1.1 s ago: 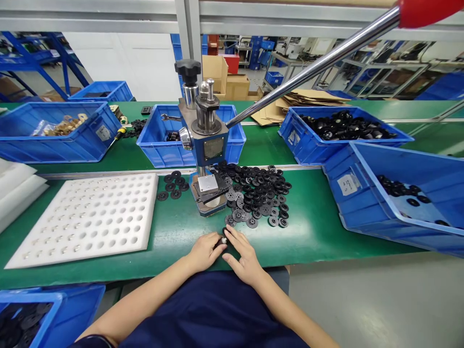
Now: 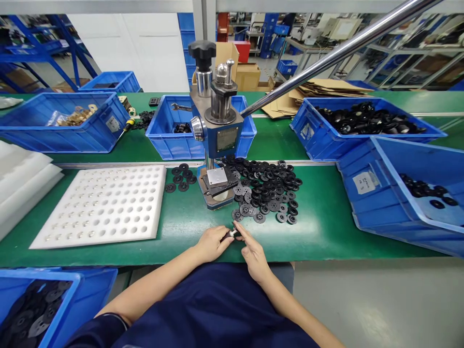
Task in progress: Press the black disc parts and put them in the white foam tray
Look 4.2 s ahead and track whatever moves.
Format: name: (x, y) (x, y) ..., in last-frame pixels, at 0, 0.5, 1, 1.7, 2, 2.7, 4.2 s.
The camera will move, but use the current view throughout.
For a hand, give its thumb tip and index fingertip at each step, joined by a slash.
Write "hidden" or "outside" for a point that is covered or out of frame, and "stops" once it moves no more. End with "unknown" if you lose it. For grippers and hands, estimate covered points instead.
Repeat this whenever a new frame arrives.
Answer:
small metal shaft insert: (231, 233) (231, 233) (232, 234) (226, 224) (223, 222) (223, 225) (226, 232)
flat black plastic disc: (233, 230) (233, 230) (233, 231) (225, 225) (222, 223) (223, 226) (223, 232)
black plastic disc with hub: hidden hidden hidden hidden (268, 212) (242, 231) (227, 232)
left hand: (232, 238)/(229, 240) (232, 237)/(229, 239) (232, 238)/(229, 239) (227, 230)/(224, 233) (224, 229)/(224, 224) (223, 231)/(225, 224) (222, 236)/(226, 233)
right hand: (242, 249)/(235, 224) (244, 247)/(237, 225) (244, 242)/(240, 226) (258, 220)/(259, 212) (260, 208)/(266, 206) (236, 232)/(242, 225) (222, 236)/(226, 227)

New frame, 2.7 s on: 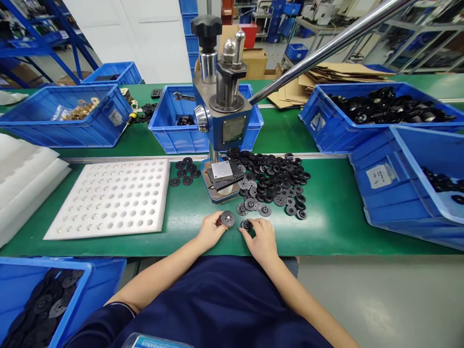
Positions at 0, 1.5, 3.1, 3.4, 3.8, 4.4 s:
small metal shaft insert: (228, 218) (231, 226) (220, 156) (221, 156) hidden hidden
flat black plastic disc: (228, 219) (228, 226) (217, 160) (218, 160) (220, 162) (220, 164)
black plastic disc with hub: (247, 225) (232, 226) (218, 163) (219, 163) (221, 164) (220, 166)
steel press lever with red knob: (344, 39) (344, 39) (344, 39) (333, 107) (298, 147) (287, 158)
left hand: (228, 224)/(230, 218) (227, 229)/(231, 227) (225, 161)/(223, 160) (225, 163)/(225, 161) (226, 163)/(227, 164) (226, 164)/(224, 166)
right hand: (241, 226)/(247, 219) (227, 230)/(231, 221) unknown

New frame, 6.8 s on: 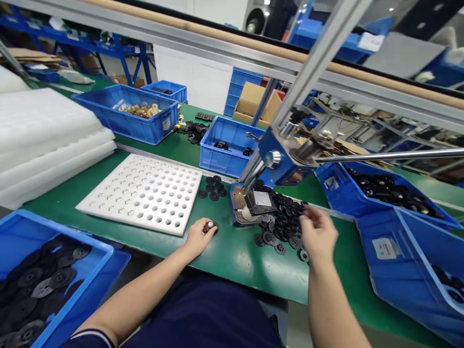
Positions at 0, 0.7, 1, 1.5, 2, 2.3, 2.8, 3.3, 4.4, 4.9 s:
small metal shaft insert: (210, 224) (214, 227) (212, 225) (209, 223) (204, 225) (245, 233) (246, 243) (246, 245) stops
flat black plastic disc: (211, 228) (213, 229) (212, 228) (210, 227) (206, 227) (244, 233) (245, 243) stops
black plastic disc with hub: (212, 229) (215, 231) (213, 230) (211, 229) (210, 228) (245, 233) (246, 243) (246, 245) stops
left hand: (215, 227)/(213, 228) (216, 228)/(215, 229) (216, 228)/(214, 228) (214, 226)/(212, 225) (213, 226)/(209, 224) (246, 237)/(239, 229) (242, 247)/(244, 242) (243, 246)/(241, 242) (242, 246)/(243, 243) (245, 247)/(247, 242)
right hand: (289, 215)/(295, 205) (244, 215)/(252, 208) (267, 218)/(276, 206) (255, 200)/(256, 189) (285, 214)/(280, 206) (256, 245)/(253, 225) (249, 251)/(244, 234) (253, 248)/(245, 238) (253, 248)/(246, 243) (252, 247)/(247, 243)

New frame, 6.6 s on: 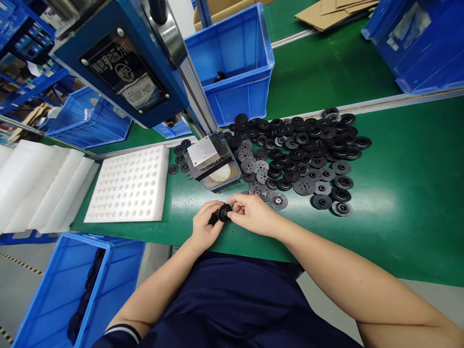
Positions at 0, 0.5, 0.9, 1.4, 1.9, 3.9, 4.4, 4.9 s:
small metal shaft insert: (225, 214) (224, 217) (222, 214) (210, 204) hidden hidden hidden hidden
flat black plastic disc: (223, 214) (222, 217) (220, 214) (210, 206) hidden hidden hidden hidden
black plastic disc with hub: (225, 213) (224, 217) (222, 214) (210, 204) hidden hidden hidden hidden
flat black plastic disc: hidden hidden hidden hidden hidden hidden (291, 183) (273, 185)
left hand: (225, 214)/(225, 209) (219, 216)/(221, 215) (219, 213)/(217, 211) (213, 209)/(209, 204) (157, 98)/(155, 104) unknown
right hand: (230, 213)/(225, 209) (230, 219)/(226, 216) (228, 215)/(223, 212) (236, 206)/(224, 200) (245, 183)/(237, 182) unknown

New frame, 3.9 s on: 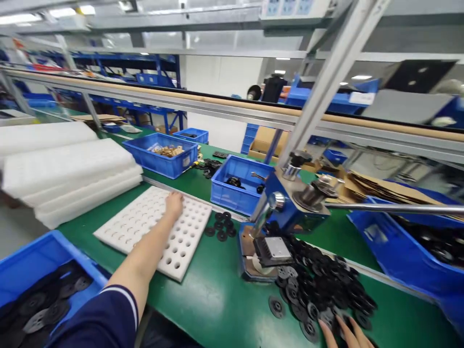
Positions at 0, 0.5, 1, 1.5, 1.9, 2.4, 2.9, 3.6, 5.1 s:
small metal shaft insert: hidden hidden (216, 271) (226, 295) (226, 298) (225, 297) (226, 294) (221, 270) (221, 273)
flat black plastic disc: hidden (296, 295) (287, 289) (244, 292) (232, 299) (230, 293) (227, 289) (220, 271) (220, 275)

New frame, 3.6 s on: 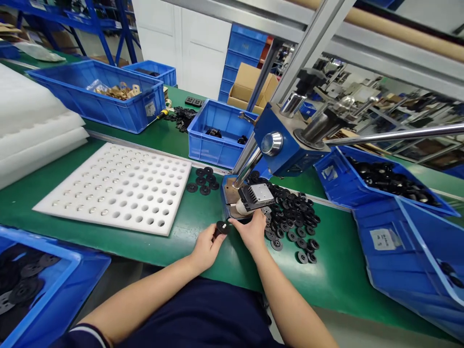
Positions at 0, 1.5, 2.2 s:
black plastic disc with hub: hidden (278, 222) (291, 224)
right hand: (231, 219)/(250, 206) (271, 216)/(273, 216) (280, 219)/(289, 217)

